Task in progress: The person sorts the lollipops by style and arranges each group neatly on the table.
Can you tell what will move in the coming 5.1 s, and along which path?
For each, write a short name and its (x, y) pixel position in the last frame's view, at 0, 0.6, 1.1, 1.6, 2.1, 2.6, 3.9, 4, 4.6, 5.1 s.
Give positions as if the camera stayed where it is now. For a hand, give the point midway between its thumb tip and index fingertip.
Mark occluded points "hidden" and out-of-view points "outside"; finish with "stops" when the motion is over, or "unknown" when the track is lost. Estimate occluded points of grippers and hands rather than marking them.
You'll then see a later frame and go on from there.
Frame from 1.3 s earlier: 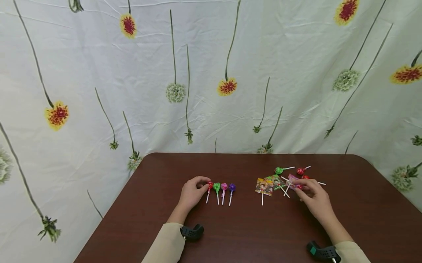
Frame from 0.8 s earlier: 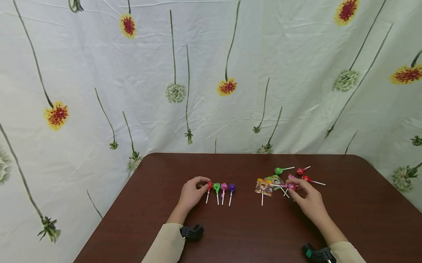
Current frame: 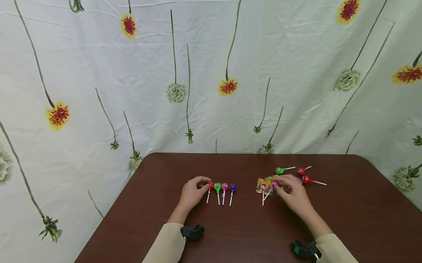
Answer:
pink round lollipop: (274, 186) (257, 185) (246, 186) (240, 188) stops
right hand: (264, 182) (247, 182) (237, 182) (230, 184) (231, 186) (231, 186) (238, 184) (239, 184) (256, 175) (275, 169)

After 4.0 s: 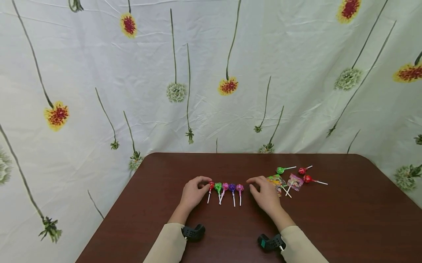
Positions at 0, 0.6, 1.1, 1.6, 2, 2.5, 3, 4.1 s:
right hand: (240, 183) (256, 175) (276, 169) (290, 169) (296, 173) (298, 176) stops

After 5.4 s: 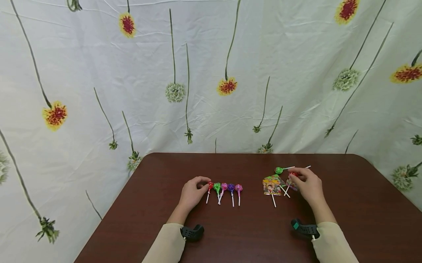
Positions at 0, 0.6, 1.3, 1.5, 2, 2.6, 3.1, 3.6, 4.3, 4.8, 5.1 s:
red round lollipop: (293, 174) (281, 175) (269, 179) (264, 180) (253, 186) (248, 189) stops
right hand: (281, 172) (271, 173) (259, 176) (255, 177) (244, 183) (239, 187) (238, 186) (238, 185) (244, 184) (255, 175) (263, 170)

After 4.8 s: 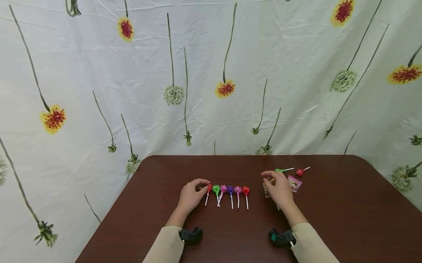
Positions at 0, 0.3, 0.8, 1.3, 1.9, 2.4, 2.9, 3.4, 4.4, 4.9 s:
green round lollipop: (279, 171) (279, 171) (278, 171) (278, 171) (278, 172) (277, 173) (277, 170) (270, 174) (258, 186) (255, 190)
right hand: (254, 177) (262, 171) (269, 170) (268, 169) (268, 171) (267, 171) (265, 169) (260, 173) (247, 184) (245, 187)

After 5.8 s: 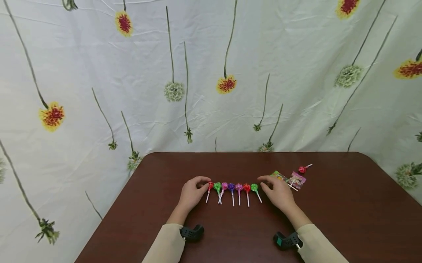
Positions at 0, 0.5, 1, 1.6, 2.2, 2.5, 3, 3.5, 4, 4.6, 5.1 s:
right hand: (251, 181) (258, 175) (267, 169) (285, 167) (293, 167) (293, 168) (293, 171) (292, 173) (293, 171) (293, 163) (289, 162)

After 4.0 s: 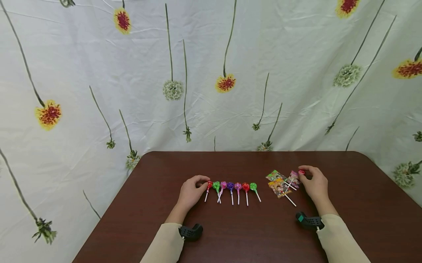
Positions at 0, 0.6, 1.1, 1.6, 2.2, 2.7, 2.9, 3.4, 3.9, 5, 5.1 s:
red round lollipop: (301, 172) (303, 165) (298, 165) (289, 170) (272, 173) (263, 181) (261, 183) (261, 186) stops
right hand: (291, 170) (292, 163) (288, 161) (279, 163) (263, 169) (254, 179) (252, 180) (251, 183) (252, 181) (280, 171) (284, 173)

